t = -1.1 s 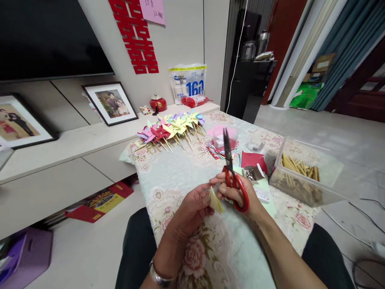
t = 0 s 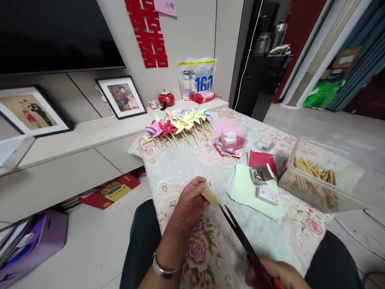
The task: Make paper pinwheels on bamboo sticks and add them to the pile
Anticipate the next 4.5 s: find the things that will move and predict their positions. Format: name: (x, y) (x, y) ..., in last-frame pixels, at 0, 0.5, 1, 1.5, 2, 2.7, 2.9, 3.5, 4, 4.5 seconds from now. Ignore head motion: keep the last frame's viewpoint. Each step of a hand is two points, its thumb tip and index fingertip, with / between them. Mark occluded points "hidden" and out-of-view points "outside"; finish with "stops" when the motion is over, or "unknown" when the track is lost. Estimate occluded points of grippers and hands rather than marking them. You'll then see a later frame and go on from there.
red-handled scissors: hidden hidden (263, 225) (233, 178) (238, 176) (238, 177) (236, 178) (236, 178) (239, 177) (241, 177)
yellow paper square: (211, 194) (210, 194) (217, 197) (222, 201) (221, 198) (221, 194) (219, 194) (218, 197) (220, 199) (222, 199)
left hand: (206, 185)/(206, 182) (206, 187)/(205, 180) (213, 190)/(212, 185) (222, 196)/(221, 185) (215, 188)/(219, 183) (219, 188)/(215, 187) (219, 188)/(214, 183) (216, 189)/(218, 183) (216, 198)/(216, 189) (217, 194)/(217, 189)

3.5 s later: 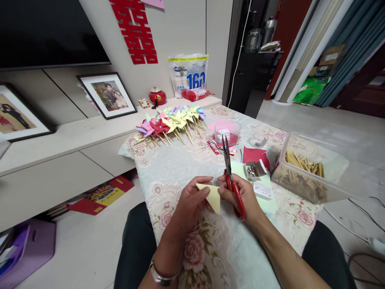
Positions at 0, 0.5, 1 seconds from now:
left hand: (209, 188)/(212, 182) (210, 197)/(209, 188) (210, 193)/(211, 187)

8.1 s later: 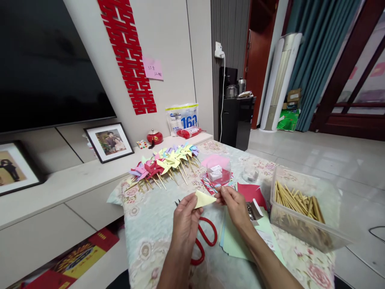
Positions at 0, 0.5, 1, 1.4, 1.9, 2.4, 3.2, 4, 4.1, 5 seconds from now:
yellow paper square: (204, 200) (205, 207) (204, 213) (206, 213) (204, 205) (204, 207) (211, 208) (212, 205) (213, 205) (208, 208)
left hand: (200, 198)/(194, 196) (202, 202)/(201, 202) (202, 203)/(204, 198) (207, 206)/(206, 200) (203, 203)/(203, 205) (203, 204)/(203, 206) (203, 200)/(209, 201) (216, 212)/(213, 202) (216, 213)/(213, 202) (210, 206)/(210, 202)
right hand: (220, 186)/(215, 195) (207, 202)/(208, 199) (206, 204)/(206, 201) (208, 203)/(207, 201) (211, 192)/(208, 198) (209, 197)/(209, 200) (209, 202)/(208, 195) (213, 204)/(211, 197) (213, 205)/(211, 197) (210, 203)/(208, 196)

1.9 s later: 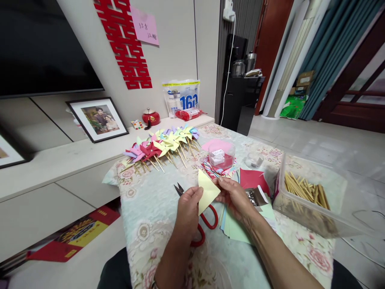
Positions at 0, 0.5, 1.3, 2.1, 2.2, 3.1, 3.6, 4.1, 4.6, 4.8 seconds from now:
yellow paper square: (207, 191) (207, 193) (214, 194) (216, 191) (217, 191) (211, 194) (212, 191) (212, 183) (204, 188) (202, 189)
left hand: (206, 188)/(205, 190) (207, 189)/(205, 191) (206, 186)/(212, 186) (220, 198)/(216, 187) (220, 199)/(216, 187) (213, 192)/(213, 187) (207, 187)/(212, 188) (209, 190)/(210, 189) (209, 189)/(207, 178) (206, 187)/(204, 178)
right hand: (216, 178)/(211, 184) (214, 183)/(212, 186) (213, 188)/(211, 180) (216, 190)/(215, 183) (217, 190)/(214, 183) (213, 189)/(211, 181) (214, 187)/(213, 180) (216, 181)/(218, 174) (210, 186)/(210, 179) (209, 188)/(210, 179)

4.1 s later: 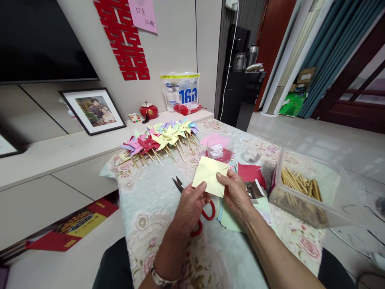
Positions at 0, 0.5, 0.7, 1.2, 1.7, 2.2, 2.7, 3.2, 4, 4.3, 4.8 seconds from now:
yellow paper square: (211, 176) (202, 180) (200, 181) (195, 180) (194, 179) (195, 177) stops
left hand: (207, 182)/(208, 182) (208, 181)/(205, 172) (205, 180)/(202, 171) (200, 179)/(196, 173) (199, 179)/(198, 176) (200, 181)/(199, 176) (199, 180)/(197, 173) (199, 180)/(199, 178) (199, 180)/(200, 177) (200, 181)/(200, 180) (201, 181)/(201, 182)
right hand: (215, 174)/(216, 167) (208, 178)/(209, 172) (207, 181)/(208, 172) (209, 183)/(206, 183) (203, 193)/(196, 197) (202, 194)/(200, 199) (205, 189)/(205, 195) (204, 193)/(197, 197) (205, 192)/(198, 196) (203, 191)/(201, 198) (203, 190)/(203, 196)

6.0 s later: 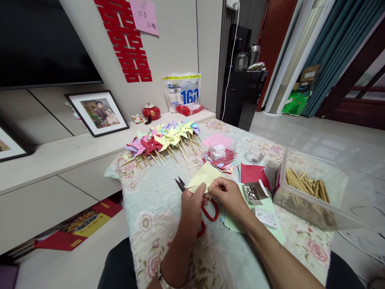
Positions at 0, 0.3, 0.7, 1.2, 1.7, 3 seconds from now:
yellow paper square: (205, 177) (205, 177) (205, 177) (203, 180) (208, 187) (208, 186)
left hand: (205, 184)/(207, 190) (206, 185)/(207, 193) (207, 184)/(207, 192) (205, 183)/(204, 191) (209, 189)/(208, 195) (210, 186)/(209, 181)
right hand: (210, 188)/(212, 193) (211, 188)/(212, 192) (212, 189)/(212, 192) (212, 183)/(218, 190) (218, 178)/(218, 165) (216, 188)/(212, 170)

